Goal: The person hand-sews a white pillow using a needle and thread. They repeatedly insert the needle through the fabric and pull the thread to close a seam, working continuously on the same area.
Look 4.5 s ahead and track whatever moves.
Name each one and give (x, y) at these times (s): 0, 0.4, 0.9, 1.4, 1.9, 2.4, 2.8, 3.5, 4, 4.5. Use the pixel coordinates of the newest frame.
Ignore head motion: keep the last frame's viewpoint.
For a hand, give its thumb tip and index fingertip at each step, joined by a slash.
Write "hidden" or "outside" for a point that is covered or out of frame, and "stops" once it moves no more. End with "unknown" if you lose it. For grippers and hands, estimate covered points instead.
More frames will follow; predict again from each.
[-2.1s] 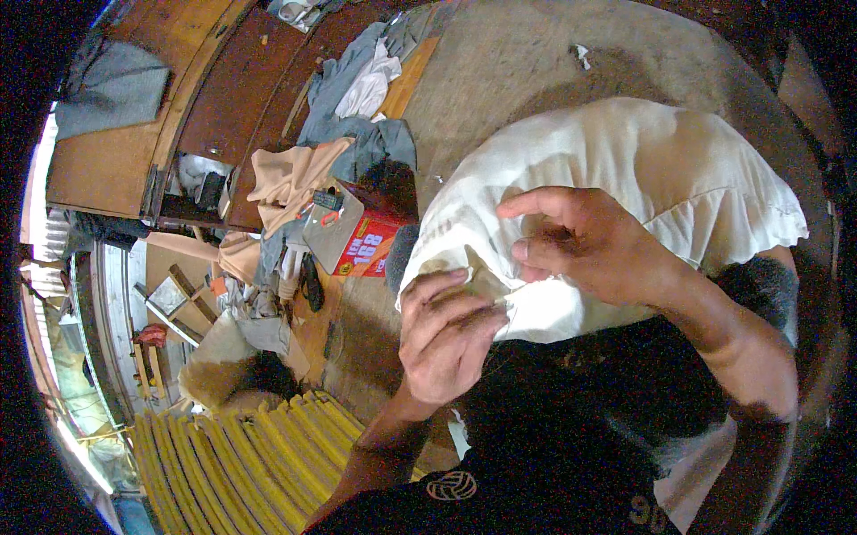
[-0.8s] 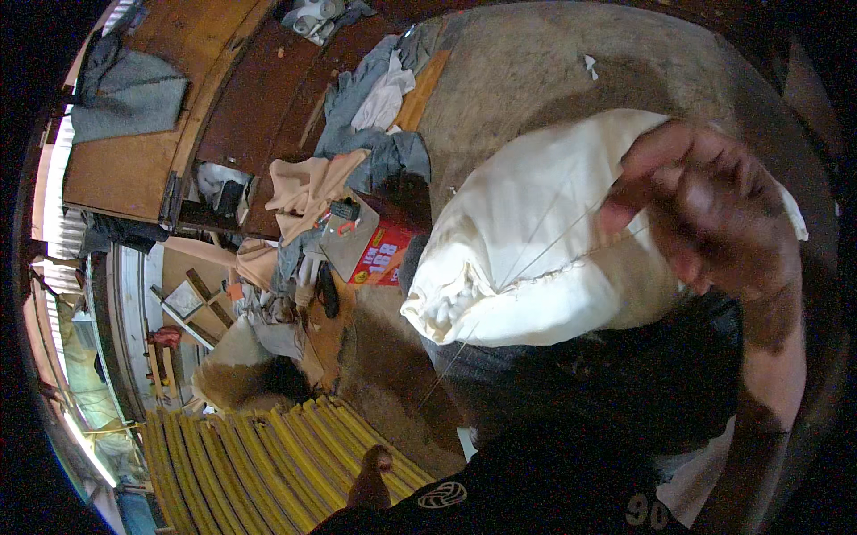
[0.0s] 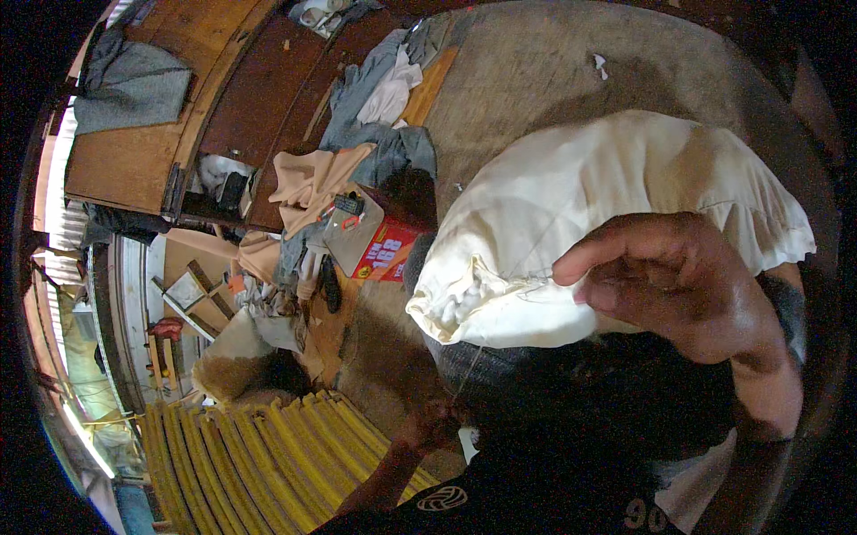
white pillow: (609, 207) (595, 202) (583, 202) (601, 214) (601, 214) (596, 194) (602, 203) stops
curved needle with thread: (453, 404) (458, 403) (468, 401) (490, 397) (515, 294) (529, 251) (511, 264) (506, 255) (502, 260) (504, 268)
left hand: (452, 422)/(464, 417) (450, 454)/(459, 450) (431, 395)/(423, 379) (458, 414)/(459, 352) (452, 307)/(454, 277) (475, 270)/(476, 257) (473, 290)/(479, 266) (465, 292)/(474, 269) (467, 287)/(472, 269) (482, 310)/(480, 289)
right hand: (595, 295)/(576, 274) (611, 264)/(598, 246) (590, 272)/(584, 248) (513, 410)/(501, 388) (549, 309)/(534, 296) (561, 254)/(549, 245) (537, 266)/(532, 257) (534, 262)/(529, 252) (528, 266)/(522, 260) (525, 257)/(521, 257)

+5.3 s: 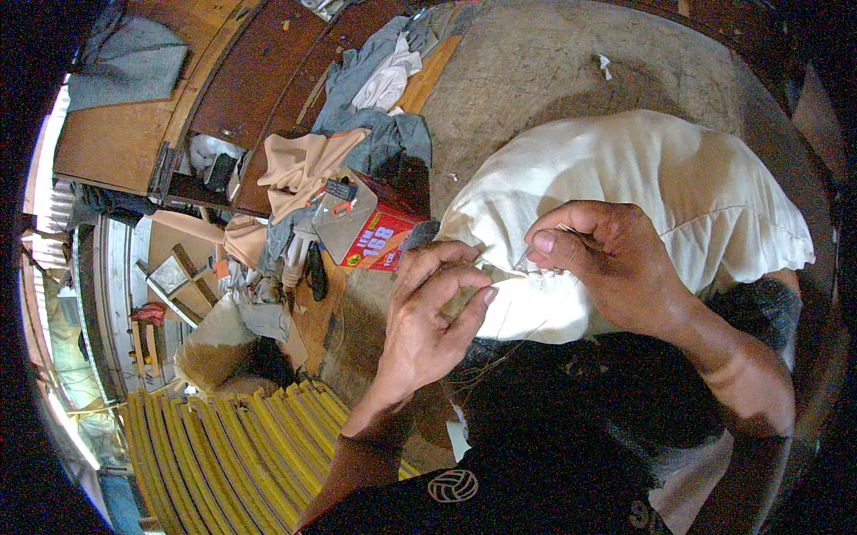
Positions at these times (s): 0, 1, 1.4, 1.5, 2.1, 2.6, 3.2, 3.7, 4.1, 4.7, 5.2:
white pillow: (616, 194) (622, 191) (623, 192) (610, 180) (610, 180) (610, 180) (614, 208) (610, 221) (610, 221) (572, 225) (552, 229)
curved needle with thread: (517, 265) (507, 302) (481, 403) (451, 413) (413, 463) hidden hidden (443, 379) (505, 400) (577, 184) (550, 203)
left hand: (486, 294)/(482, 281) (499, 323)/(501, 315) (439, 449)/(440, 446) (420, 451)/(429, 446) (415, 457)/(415, 460) (468, 379)/(451, 356) (440, 441)/(442, 442) (424, 386)/(433, 372) (482, 416)/(480, 371) (482, 280)/(483, 252) (481, 283)/(485, 265)
right hand: (542, 242)/(537, 251) (535, 245)/(528, 245) (543, 249)/(527, 243) (555, 237)/(534, 234) (683, 195)/(633, 162) (605, 251)/(583, 232) (595, 280)/(582, 256) (564, 333)/(545, 306) (511, 418)/(504, 399) (580, 256)/(568, 216) (597, 176)/(565, 167)

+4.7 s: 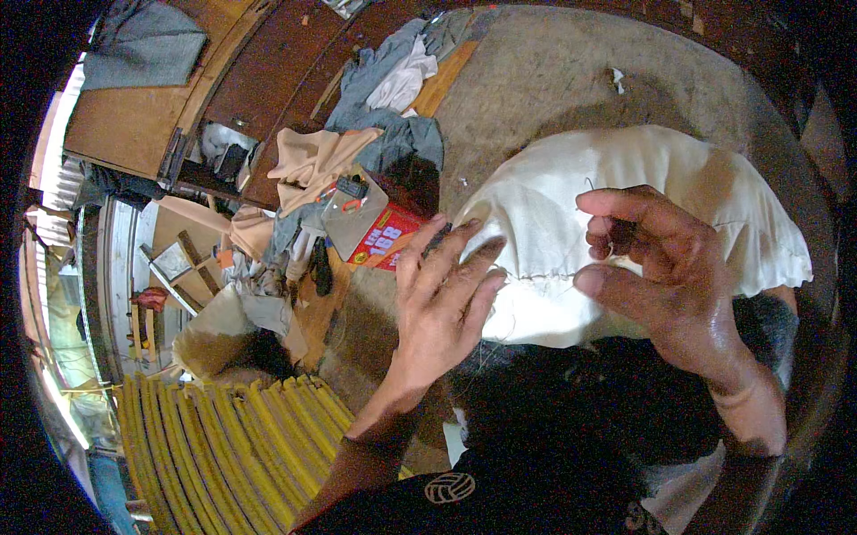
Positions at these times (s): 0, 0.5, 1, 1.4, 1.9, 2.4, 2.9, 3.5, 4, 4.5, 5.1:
white pillow: (583, 230) (563, 233) (616, 206) (614, 212) (619, 207) (617, 207) (623, 206) (627, 197) (590, 225) stops
curved needle with thread: (591, 189) (564, 206) (517, 250) (511, 255) (516, 263) (515, 270) (513, 279) (500, 330) (454, 412) (408, 461) hidden
left hand: (490, 280)/(493, 253) (490, 284)/(495, 266) (486, 282)/(486, 271) (485, 284)/(487, 271) (489, 300)/(486, 280) (491, 300)/(484, 286) (500, 290)/(493, 280) (496, 342)/(494, 342) (427, 454)/(431, 448) (424, 477)/(424, 474) (424, 495)/(424, 491)
right hand: (591, 258)/(581, 220) (610, 182)/(579, 172) (542, 249)/(537, 243) (536, 259)/(533, 250) (531, 254)/(528, 253) (531, 253)/(530, 256) (531, 260)/(530, 270) (534, 254)/(526, 233) (588, 230)/(558, 223) (612, 271)/(586, 234) (533, 449)/(528, 434)

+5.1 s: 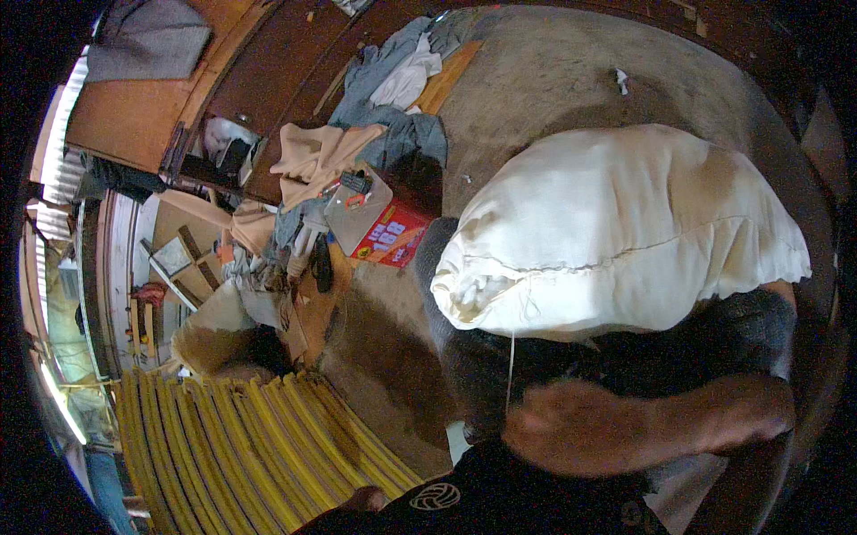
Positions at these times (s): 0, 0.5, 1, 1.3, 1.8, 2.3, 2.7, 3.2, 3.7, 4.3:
white pillow: (619, 230) (619, 230) (619, 230) (619, 230) (619, 230) (619, 230) (623, 203) (621, 209) (622, 213) (628, 201)
curved needle with thread: hidden hidden hidden (538, 387) (523, 366) (569, 255) (540, 244) (525, 249) (517, 267) (520, 263)
left hand: (423, 489)/(423, 484) (425, 394)/(423, 383) (443, 450)/(448, 437) (519, 403)/(503, 393) (511, 372)/(473, 373) (506, 293)/(494, 257) (489, 282)/(499, 262) (485, 283)/(495, 265) (486, 284)/(486, 262) (500, 303)/(499, 282)
right hand: (541, 444)/(537, 429) (597, 494)/(582, 474) (618, 435)/(615, 375) (571, 404)/(556, 353) (548, 385)/(541, 356) (599, 261)/(591, 244) (565, 254)/(556, 247) (550, 262)/(545, 255) (539, 262)/(537, 258) (535, 245)/(537, 250)

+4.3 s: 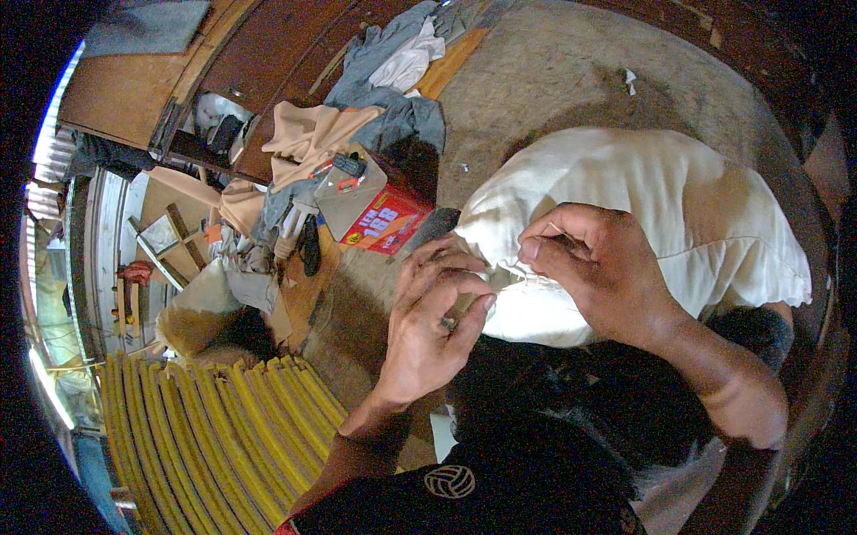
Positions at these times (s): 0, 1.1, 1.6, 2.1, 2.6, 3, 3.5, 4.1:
white pillow: (633, 207) (629, 206) (630, 212) (632, 206) (591, 242) (591, 242) (591, 242) (635, 219)
curved needle with thread: (513, 265) (507, 279) (505, 282) (511, 331) (408, 419) (383, 438) hidden hidden
left hand: (489, 304)/(489, 283) (490, 302)/(486, 288) (496, 292)/(490, 279) (505, 351)/(497, 348) (446, 429)/(451, 421) (392, 445)/(389, 444) (461, 342)/(451, 329) (419, 435)/(420, 433)
right hand: (530, 247)/(531, 251) (525, 250)/(527, 261) (521, 264)/(522, 259) (529, 249)/(521, 229) (571, 220)/(543, 219) (667, 193)/(620, 165) (634, 252)/(606, 230) (600, 300)/(589, 273)

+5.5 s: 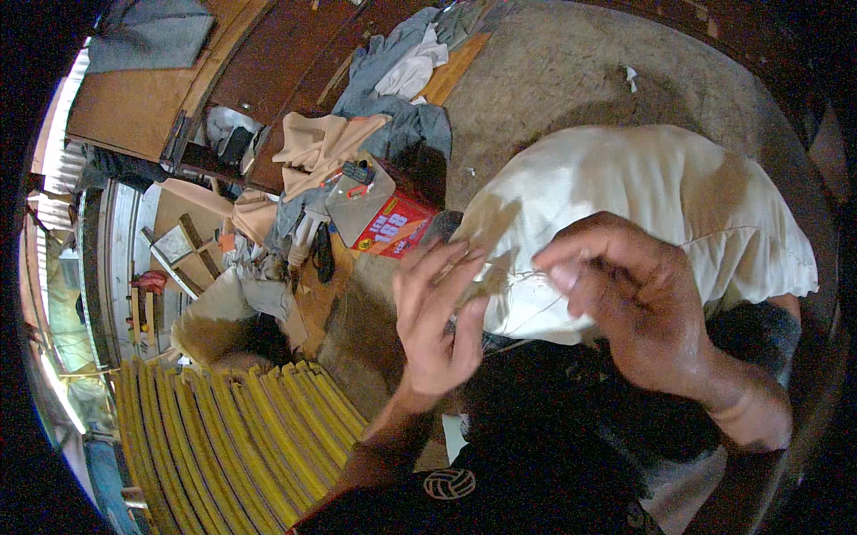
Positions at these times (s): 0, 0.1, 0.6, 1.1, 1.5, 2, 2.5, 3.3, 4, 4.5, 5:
white pillow: (627, 207) (633, 198) (626, 214) (625, 218) (625, 217) (626, 216) (629, 210) (631, 208) (627, 206) (617, 192) (617, 192)
curved needle with thread: (522, 273) (535, 261) (508, 253) (503, 258) (507, 263) (507, 269) (507, 271) (509, 293) (503, 339) (446, 390) (415, 448)
left hand: (486, 295)/(475, 254) (489, 280)/(498, 251) (478, 278)/(482, 264) (480, 278)/(484, 263) (477, 289)/(467, 275) (489, 296)/(488, 282) (488, 291)/(491, 275) (496, 302)/(489, 299) (493, 346)/(485, 345) (425, 411)/(431, 397) (418, 454)/(419, 451)
right hand: (558, 274)/(544, 265) (566, 253)/(555, 239) (539, 257)/(530, 248) (531, 267)/(528, 260) (531, 252)/(526, 251) (529, 252)/(529, 250) (531, 248)/(529, 248) (526, 243)/(523, 241) (527, 258)/(516, 238) (539, 239)/(519, 244) (537, 312)/(535, 301)

